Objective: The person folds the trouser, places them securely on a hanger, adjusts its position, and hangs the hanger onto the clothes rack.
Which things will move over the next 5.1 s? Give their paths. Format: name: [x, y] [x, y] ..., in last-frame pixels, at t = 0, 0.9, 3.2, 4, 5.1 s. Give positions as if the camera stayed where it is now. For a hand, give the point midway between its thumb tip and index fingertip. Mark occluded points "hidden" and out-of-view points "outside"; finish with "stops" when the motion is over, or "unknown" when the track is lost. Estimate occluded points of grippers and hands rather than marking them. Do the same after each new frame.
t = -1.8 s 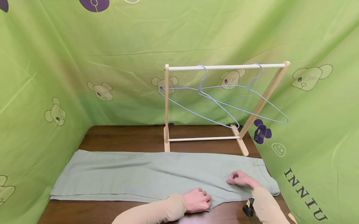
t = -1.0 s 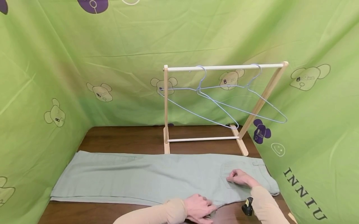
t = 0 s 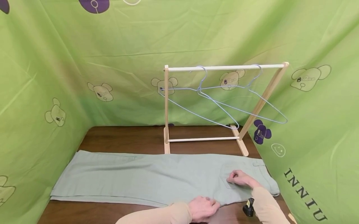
left hand: [223, 211] [219, 207] [220, 203] [154, 166] [153, 197]
right hand: [239, 179] [278, 180] [275, 172] [244, 165] [244, 165]

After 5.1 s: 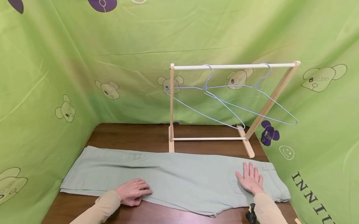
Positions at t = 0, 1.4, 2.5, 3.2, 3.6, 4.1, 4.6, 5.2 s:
left hand: [156, 195] [162, 189] [152, 197] [162, 200] [158, 201] [148, 180] [93, 178] [79, 185]

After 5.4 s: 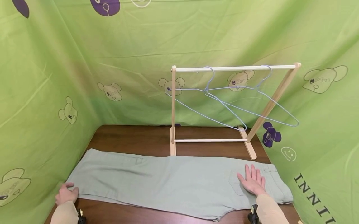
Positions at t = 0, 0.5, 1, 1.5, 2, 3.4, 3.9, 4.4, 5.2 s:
left hand: [83, 186] [81, 191] [85, 186] [86, 184] [90, 177] [94, 168] [86, 166] unknown

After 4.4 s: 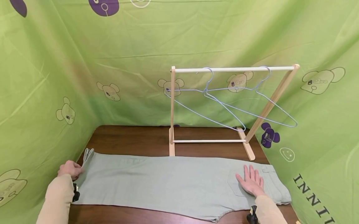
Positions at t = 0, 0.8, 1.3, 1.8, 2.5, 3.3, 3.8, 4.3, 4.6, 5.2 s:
light green trousers: [174, 184] [175, 184] [175, 183] [175, 183] [174, 183] [174, 183] [176, 183] [182, 184] [183, 184] [186, 184]

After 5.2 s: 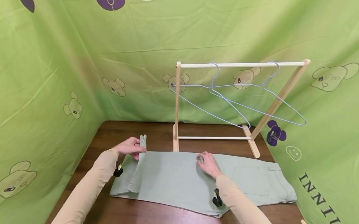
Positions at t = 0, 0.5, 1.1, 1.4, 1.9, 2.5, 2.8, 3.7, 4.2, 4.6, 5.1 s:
light green trousers: [189, 180] [191, 181] [193, 181] [195, 181] [196, 181] [196, 185] [202, 177] [203, 178] [197, 183] stops
left hand: [154, 152] [166, 156] [177, 160] [182, 163] [182, 167] [159, 151] [155, 151] [153, 151] [156, 152] stops
right hand: [207, 160] [207, 161] [207, 162] [207, 163] [207, 163] [188, 176] [185, 184] [189, 190] [190, 165] [193, 160] [196, 162]

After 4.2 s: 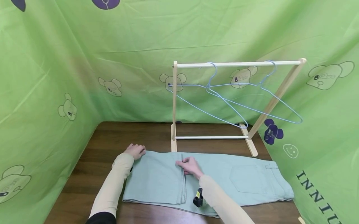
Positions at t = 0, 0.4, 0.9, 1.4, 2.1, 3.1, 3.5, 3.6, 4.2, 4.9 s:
light green trousers: [195, 183] [194, 182] [195, 183] [201, 187] [200, 182] [205, 182] [209, 181] stops
left hand: [154, 153] [153, 153] [154, 152] [156, 152] [162, 150] [166, 155] [170, 154] [171, 153] stops
right hand: [188, 165] [191, 160] [194, 162] [196, 171] [206, 169] [217, 155] [225, 156] [227, 157] [230, 162] [232, 163]

